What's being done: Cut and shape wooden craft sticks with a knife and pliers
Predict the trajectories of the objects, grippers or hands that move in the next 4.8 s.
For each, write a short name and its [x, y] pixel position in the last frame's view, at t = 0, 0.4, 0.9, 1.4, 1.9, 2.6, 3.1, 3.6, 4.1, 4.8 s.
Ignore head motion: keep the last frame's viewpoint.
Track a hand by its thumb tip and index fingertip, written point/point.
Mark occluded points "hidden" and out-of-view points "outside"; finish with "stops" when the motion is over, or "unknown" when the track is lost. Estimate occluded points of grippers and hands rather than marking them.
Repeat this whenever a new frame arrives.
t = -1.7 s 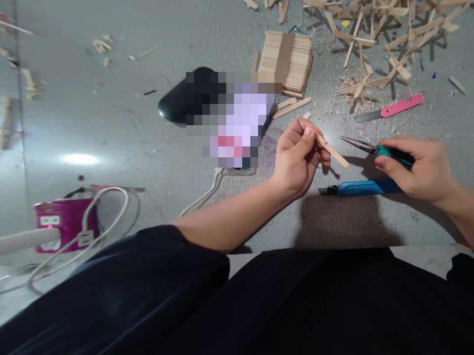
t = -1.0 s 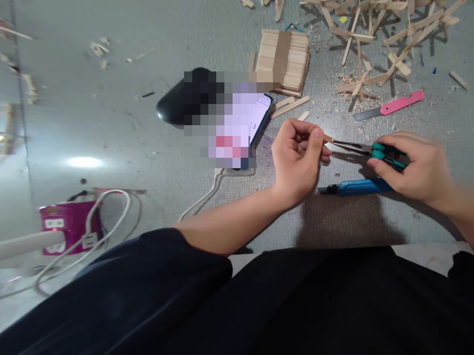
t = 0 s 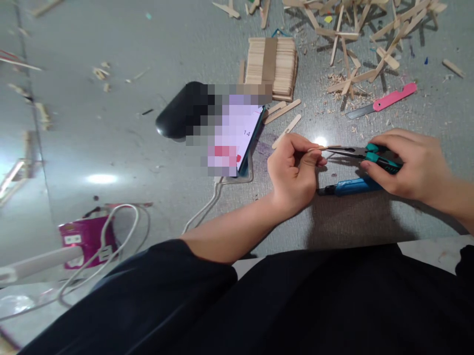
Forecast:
wooden craft stick: [326, 148] [325, 151] [325, 156] [325, 156] [324, 156] [327, 158] [328, 157] [324, 159] [325, 164] [326, 168]
left hand: [319, 145]/[315, 154] [321, 144]/[311, 155] [327, 130]/[310, 145] [329, 132]/[314, 144] [323, 134]/[316, 141] [325, 134]/[318, 141] [323, 127]/[317, 137] [320, 130]/[314, 144] [326, 138]/[322, 149] [327, 143]/[324, 151]
right hand: [364, 162]/[363, 152] [362, 163]/[365, 156] [363, 163]/[365, 154] [362, 164]/[363, 155] [362, 162]/[364, 153] [364, 161]/[364, 152] [365, 159]/[367, 149] [365, 163]/[364, 155] [365, 170]/[364, 162] [365, 170]/[366, 165]

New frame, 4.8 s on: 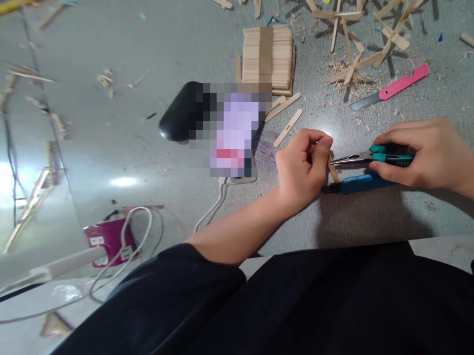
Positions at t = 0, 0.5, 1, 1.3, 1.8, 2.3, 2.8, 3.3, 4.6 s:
wooden craft stick: [330, 164] [335, 136] [333, 136] [333, 138] [333, 138] [331, 136] [330, 136] [329, 142] [330, 141]
needle-nose pliers with teal and black handles: [373, 155] [380, 141] [378, 139] [377, 140] [378, 141] [378, 142] [376, 142] stops
left hand: [330, 137]/[327, 146] [340, 150]/[331, 129] [338, 151]/[336, 137] [337, 152]/[337, 136] [338, 152]/[337, 138] [337, 151]/[331, 139] [339, 143]/[326, 145] [338, 144]/[333, 159] [337, 147]/[332, 159]
right hand: [372, 164]/[373, 160] [374, 149]/[376, 144] [373, 149]/[371, 142] [372, 150]/[371, 143] [372, 151]/[370, 145] [370, 151]/[369, 150] [368, 153]/[369, 149] [366, 156]/[367, 150] [366, 158]/[367, 148]

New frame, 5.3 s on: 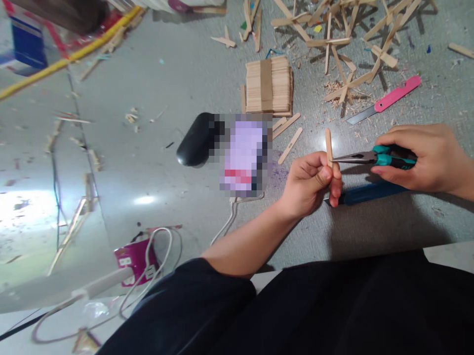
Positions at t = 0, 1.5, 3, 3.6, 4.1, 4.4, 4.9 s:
wooden craft stick: [330, 160] [334, 154] [332, 157] [333, 159] [332, 157] [330, 156] [325, 149]
left hand: [338, 167]/[334, 181] [345, 159]/[340, 168] [342, 165]/[338, 174] [343, 163]/[339, 173] [348, 158]/[341, 169] [346, 155]/[340, 169] [341, 149]/[336, 159]
right hand: [369, 171]/[370, 157] [372, 161]/[371, 149] [376, 161]/[365, 151] [373, 163]/[364, 148] [371, 167]/[365, 153] [368, 170]/[367, 156] [372, 160]/[374, 147]

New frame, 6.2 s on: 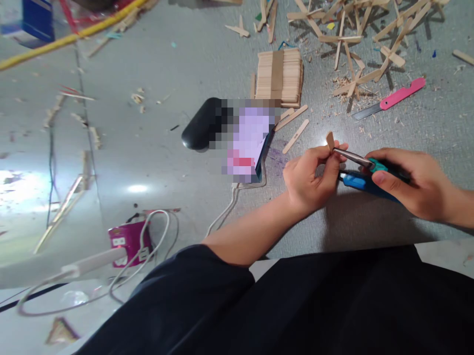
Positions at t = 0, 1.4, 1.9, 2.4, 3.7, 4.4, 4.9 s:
wooden craft stick: [332, 150] [334, 143] [334, 147] [335, 145] [336, 165] stops
needle-nose pliers with teal and black handles: [373, 165] [375, 150] [375, 150] [376, 152] [374, 160] [376, 160] [379, 158]
left hand: [337, 152]/[340, 154] [346, 152]/[339, 159] [345, 157]/[342, 166] [346, 151]/[332, 155] [332, 131]/[324, 140] [330, 131]/[325, 134] [332, 131]/[325, 145]
right hand: [367, 177]/[360, 171] [372, 162]/[360, 142] [369, 165]/[363, 142] [370, 166]/[362, 149] [369, 175]/[363, 156] [371, 173]/[363, 158] [372, 174]/[373, 157]

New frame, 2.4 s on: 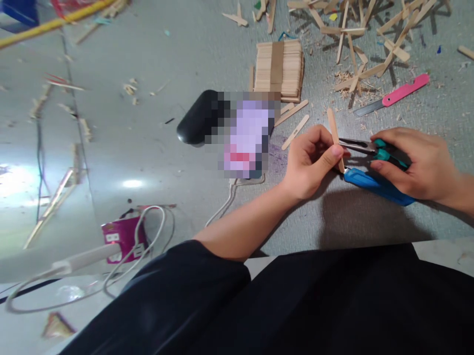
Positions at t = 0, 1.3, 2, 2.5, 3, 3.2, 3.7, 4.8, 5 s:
wooden craft stick: [336, 141] [337, 162] [338, 160] [338, 162] [344, 156] [342, 142] [335, 154] [344, 165] [344, 166]
needle-nose pliers with teal and black handles: [377, 150] [375, 157] [377, 158] [380, 156] [383, 150] [386, 136] [381, 143] [386, 154] [385, 157]
left hand: [347, 147]/[333, 152] [333, 127]/[325, 136] [331, 127]/[326, 130] [333, 127]/[326, 141] [333, 120]/[317, 140] [326, 114]/[311, 135] [329, 119]/[318, 141] [354, 132]/[331, 148] [352, 134]/[332, 149]
right hand: [371, 164]/[364, 146] [369, 173]/[364, 154] [372, 171]/[364, 155] [373, 172]/[374, 155] [376, 163]/[370, 154] [380, 149]/[381, 147] [375, 157]/[372, 143] [381, 169]/[374, 158] [383, 172]/[372, 160]

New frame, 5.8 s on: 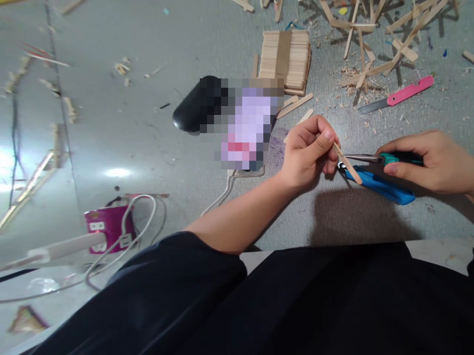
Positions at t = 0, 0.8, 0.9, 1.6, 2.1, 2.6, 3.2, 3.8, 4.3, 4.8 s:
wooden craft stick: [344, 161] [359, 133] [358, 133] [354, 161] [353, 153] [355, 158] [355, 154] [350, 136] [352, 140] [340, 136]
needle-nose pliers with teal and black handles: [383, 159] [387, 141] [387, 140] [384, 149] [384, 146] [385, 148] [386, 149] [383, 147] [386, 142] [387, 139]
left hand: [344, 126]/[325, 144] [344, 122]/[325, 125] [343, 121]/[326, 127] [343, 139]/[335, 133] [340, 135]/[328, 133] [340, 138]/[332, 131] [343, 133]/[332, 132] [333, 122]/[325, 123] [361, 164]/[354, 106] [356, 152]/[340, 100]
right hand: [378, 170]/[371, 165] [379, 154]/[372, 141] [378, 154]/[375, 139] [381, 166]/[370, 149] [380, 158]/[372, 146] [382, 160]/[371, 150] [380, 164]/[378, 153] [379, 159]/[370, 147] [380, 156]/[371, 142] [379, 154]/[375, 136]

